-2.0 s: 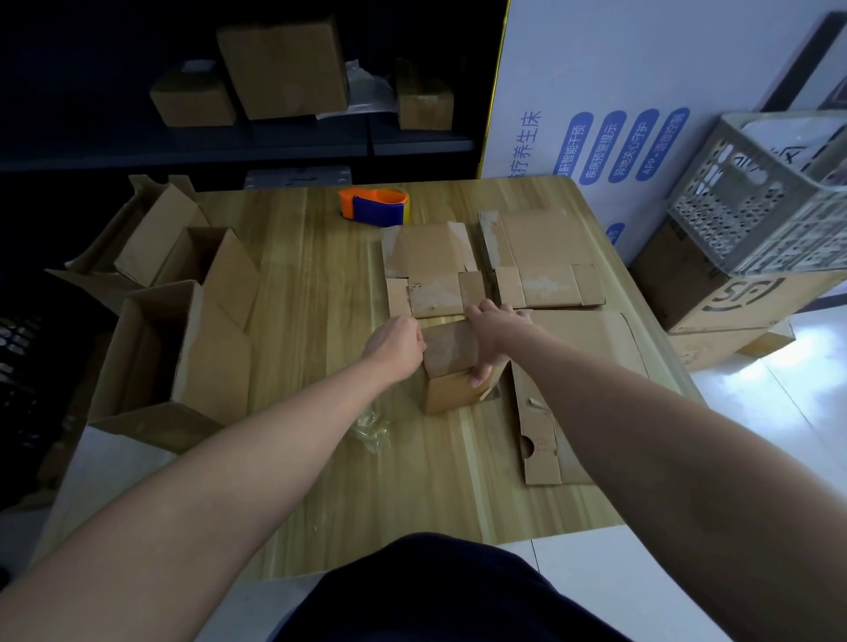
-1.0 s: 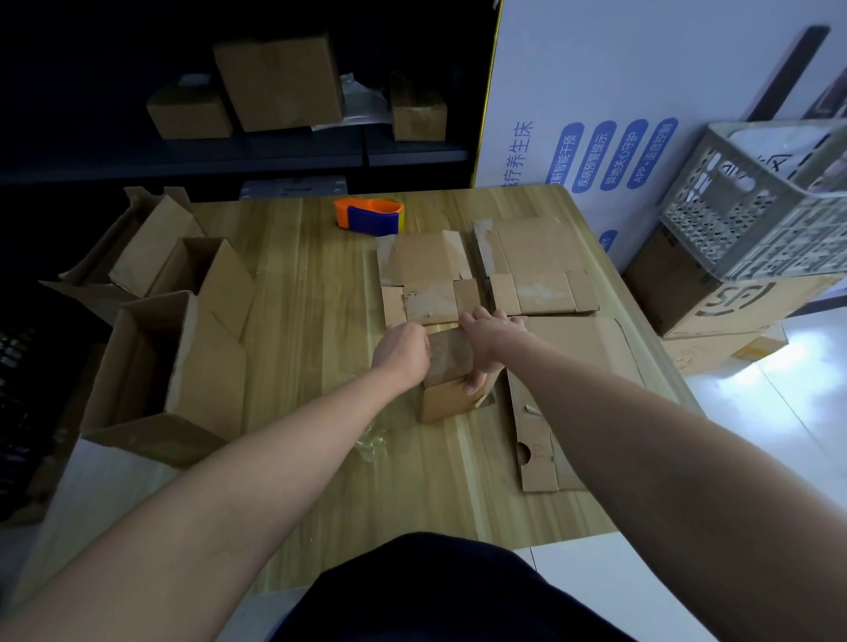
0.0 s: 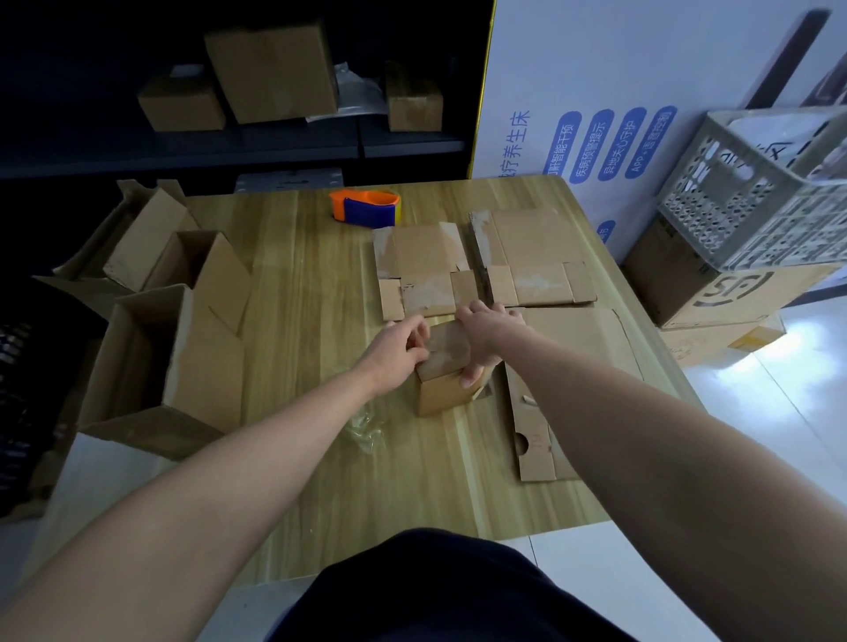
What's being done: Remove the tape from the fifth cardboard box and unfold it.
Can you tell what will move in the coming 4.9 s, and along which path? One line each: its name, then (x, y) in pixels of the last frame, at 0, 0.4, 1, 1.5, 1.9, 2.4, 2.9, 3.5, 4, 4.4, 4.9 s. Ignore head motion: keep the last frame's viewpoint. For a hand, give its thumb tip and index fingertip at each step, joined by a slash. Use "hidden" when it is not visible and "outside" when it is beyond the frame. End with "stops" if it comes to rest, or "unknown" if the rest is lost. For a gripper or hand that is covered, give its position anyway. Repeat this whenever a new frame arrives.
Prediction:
small brown cardboard box: (447, 367) (448, 369) (414, 347) (415, 307) (407, 308) (408, 311) (440, 288) (426, 285) (392, 308) (371, 359) (355, 370)
crumpled clear tape wad: (363, 428) (363, 428) (363, 428) (363, 428) (363, 428) (363, 428) (363, 428) (366, 430) (371, 415) (364, 433) (343, 433)
clear tape strip: hidden hidden (404, 308) (397, 285) (391, 285) (365, 292) (327, 300) (360, 404) (360, 396) hidden hidden
left hand: (426, 350)/(428, 340) (426, 363)/(431, 362) (401, 310)/(378, 302) (370, 274)/(371, 288) (354, 283)/(366, 285) (343, 283)/(353, 281) (284, 304)/(295, 294) (357, 411)/(370, 406) (376, 446)/(394, 420) (364, 427)/(385, 410) (324, 396)/(326, 396)
right hand: (460, 386)/(456, 313) (461, 387)/(457, 315) (419, 364)/(424, 284) (425, 335)/(452, 261) (418, 334)/(441, 262) (416, 333)/(420, 258) (444, 314)/(467, 250) (421, 310)/(456, 247) (387, 332)/(415, 267) (371, 383)/(386, 314) (354, 387)/(360, 324)

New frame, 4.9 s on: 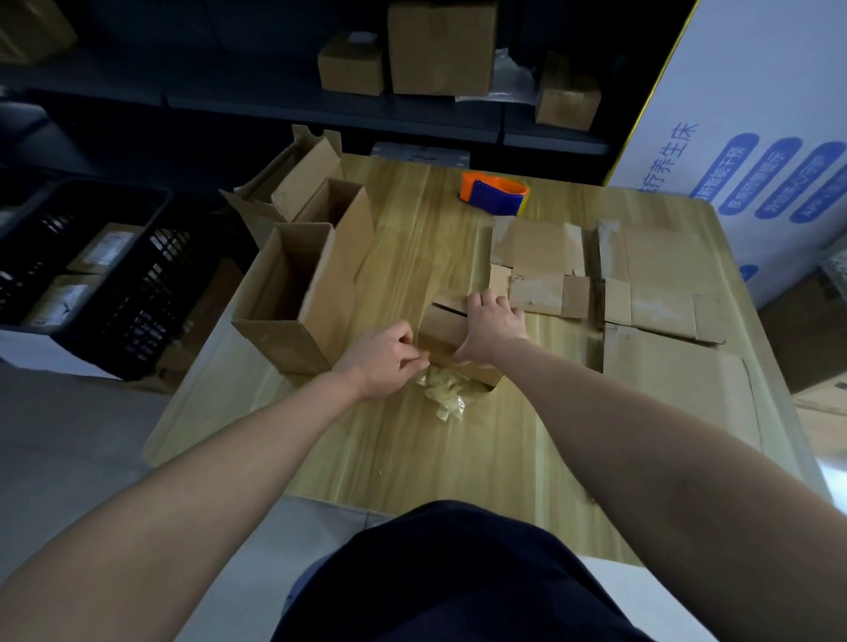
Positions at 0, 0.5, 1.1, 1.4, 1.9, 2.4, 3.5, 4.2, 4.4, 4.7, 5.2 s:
small brown cardboard box: (457, 342) (473, 338) (539, 286) (522, 263) (534, 271) (533, 262) (506, 247) (540, 272) (530, 318) (559, 326) (570, 361)
left hand: (428, 355)/(427, 356) (425, 379)/(440, 375) (438, 391)/(439, 402) (479, 289)/(470, 285) (513, 263)/(506, 248) (516, 268)/(500, 235) (453, 206)/(452, 200) (494, 273)/(459, 249) (509, 282)/(484, 264) (522, 313)/(499, 315) (529, 370)/(516, 373)
right hand: (453, 356)/(472, 299) (463, 354)/(490, 295) (527, 279)/(589, 254) (503, 276)/(560, 234) (516, 288)/(544, 230) (562, 243)/(557, 261) (563, 264)/(541, 249) (576, 275)/(585, 275) (577, 300)/(578, 293) (597, 309)/(619, 316) (602, 349)/(604, 346)

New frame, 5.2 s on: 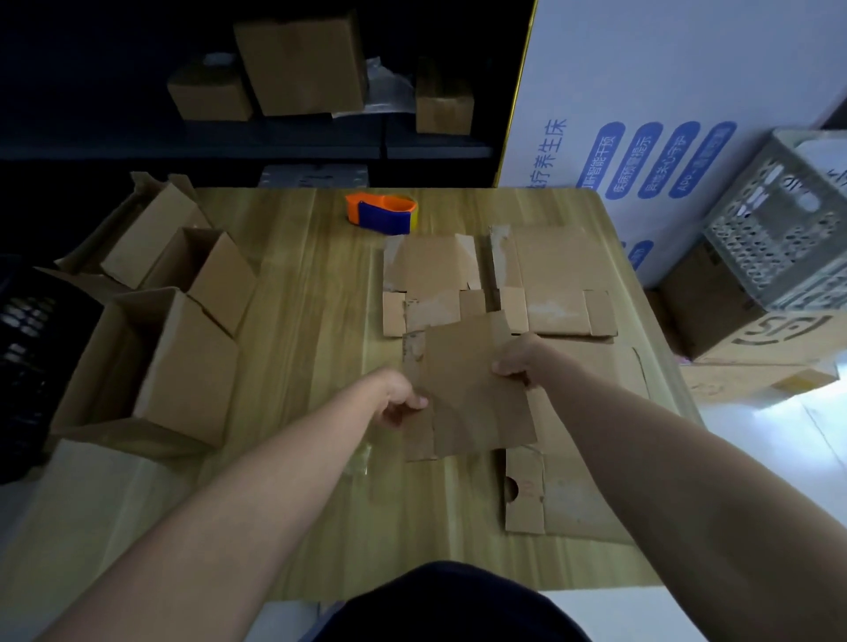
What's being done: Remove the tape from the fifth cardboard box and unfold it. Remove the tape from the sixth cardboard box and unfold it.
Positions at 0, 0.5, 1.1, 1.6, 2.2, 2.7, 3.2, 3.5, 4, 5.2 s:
small brown cardboard box: (466, 387) (447, 451) (471, 459) (441, 480) stops
tall brown cardboard box: (150, 372) (150, 372) (150, 372) (150, 372) (151, 376) (274, 313) (302, 323) (302, 322) (295, 326) (504, 481)
large flattened cardboard box: (581, 437) (581, 437) (619, 438) (598, 412) stops
left hand: (426, 405)/(416, 409) (410, 463)/(394, 453) (436, 462)/(420, 449) (259, 342)/(266, 341) (50, 364)/(54, 361) (188, 315)/(176, 287) (218, 321)/(209, 302) (222, 312)/(207, 309) (210, 314)/(201, 315) (416, 414)/(409, 410)
right hand: (495, 368)/(498, 364) (497, 438)/(497, 443) (524, 430)/(519, 429) (283, 339)/(281, 319) (91, 390)/(106, 390) (260, 268)/(284, 255) (315, 289)/(332, 282) (311, 279)/(335, 271) (298, 288)/(325, 275) (598, 547)/(569, 545)

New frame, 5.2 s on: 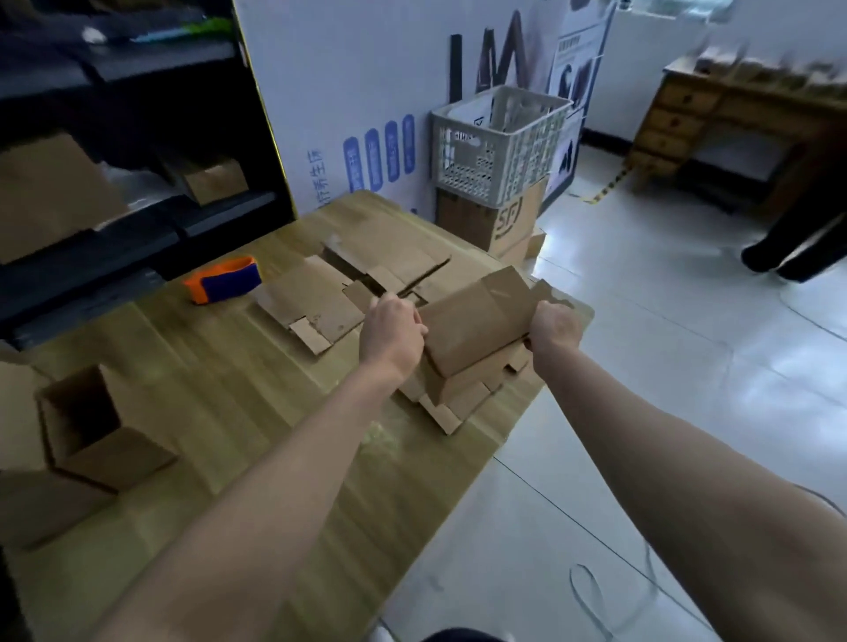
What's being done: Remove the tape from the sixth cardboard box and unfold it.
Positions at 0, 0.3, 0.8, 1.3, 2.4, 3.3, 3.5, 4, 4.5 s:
tall brown cardboard box: (479, 334) (509, 358) (506, 380) (511, 378) (515, 384) (493, 365) (489, 355) (502, 390) (496, 387)
clear tape strip: hidden hidden hidden hidden hidden (467, 335) (460, 324) (505, 364) (439, 346)
left hand: (420, 317)/(413, 321) (452, 337)/(442, 338) (460, 348)/(455, 344) (468, 360)/(461, 362) (491, 377)/(491, 370) (438, 311)/(446, 308) (433, 294)/(426, 306) (518, 361)/(490, 335) (414, 357)/(413, 352)
right hand: (540, 306)/(531, 312) (572, 335)/(559, 340) (505, 361)/(517, 315) (510, 366)/(519, 313) (517, 387)/(519, 316) (489, 387)/(482, 294) (506, 378)/(518, 292) (513, 404)/(534, 330) (517, 415)/(522, 343)

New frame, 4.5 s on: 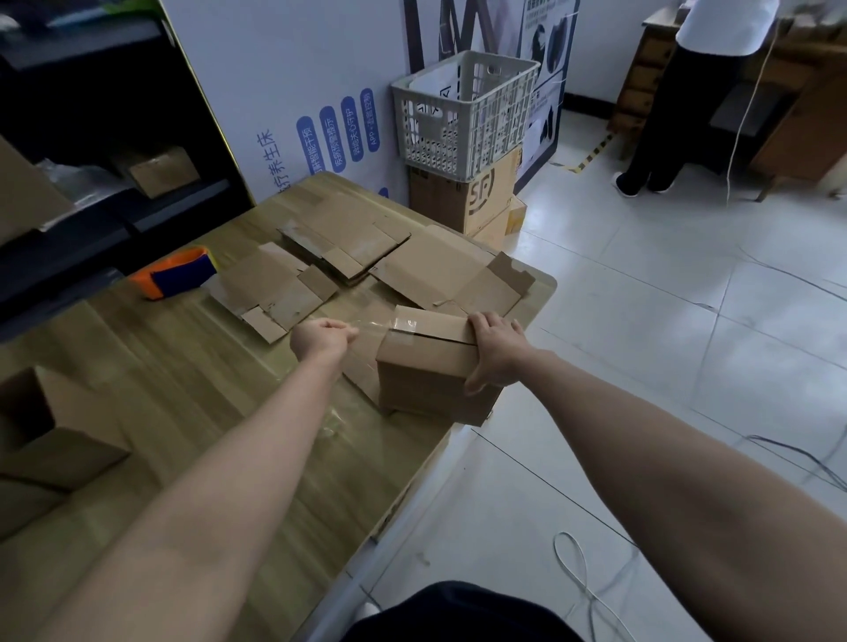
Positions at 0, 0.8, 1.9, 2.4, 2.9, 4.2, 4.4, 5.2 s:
tall brown cardboard box: (437, 364) (439, 367) (412, 316) (370, 333) (371, 351) (344, 326) (347, 332) (387, 315)
crumpled clear tape wad: (328, 422) (328, 422) (328, 422) (304, 397) (307, 410) (319, 399) stops
clear tape strip: (380, 326) (406, 326) (306, 387) (306, 385) hidden hidden hidden hidden
left hand: (354, 339)/(351, 334) (415, 329)/(387, 331) (290, 381)/(299, 381) (317, 419)/(322, 417) (329, 425)/(291, 408) (267, 328)/(261, 334) (248, 337)/(242, 335) (274, 269)/(276, 257)
right hand: (460, 390)/(467, 318) (436, 387)/(451, 320) (411, 341)/(438, 274) (368, 360)/(390, 293) (365, 375)/(392, 306) (335, 341)/(373, 281) (338, 349)/(376, 290) (370, 333)/(416, 277)

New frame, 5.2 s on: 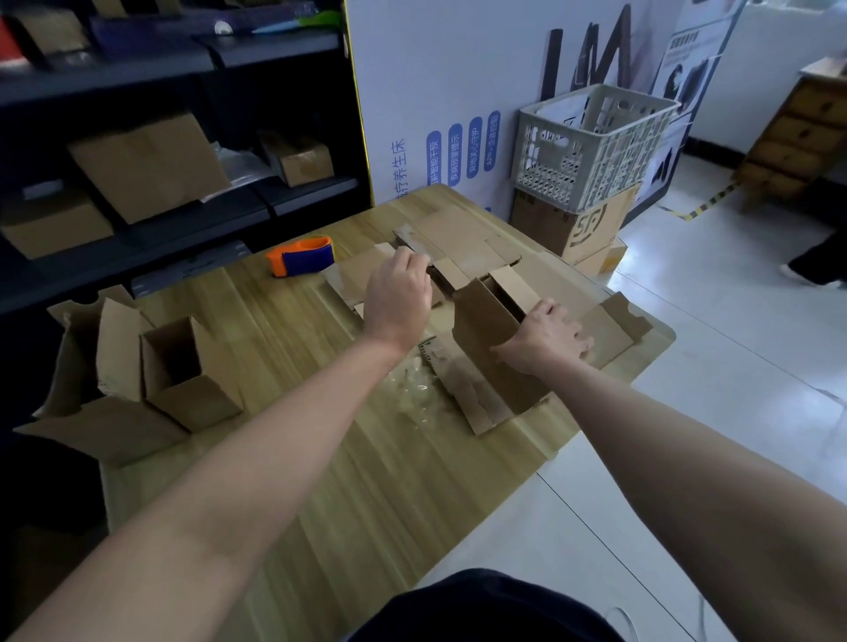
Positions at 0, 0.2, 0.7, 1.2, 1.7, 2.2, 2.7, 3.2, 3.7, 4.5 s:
tall brown cardboard box: (510, 336) (506, 355) (521, 359) (513, 359) (521, 350) (523, 315) (477, 328) (494, 337) (501, 325) (474, 382)
left hand: (424, 272)/(426, 262) (490, 327)/(477, 309) (500, 323)/(467, 306) (494, 338)/(467, 317) (461, 293)/(463, 321) (453, 267)/(473, 281) (452, 283)/(402, 294) (441, 305)/(439, 325) (464, 354)/(452, 366) (432, 382)/(411, 385)
right hand: (491, 351)/(545, 304) (495, 358)/(535, 324) (551, 318)/(556, 354) (540, 315)/(539, 338) (550, 323)/(579, 318) (589, 328)/(600, 300) (551, 353)/(522, 329) (588, 350)/(565, 318) (571, 312)/(612, 308) (512, 353)/(516, 355)

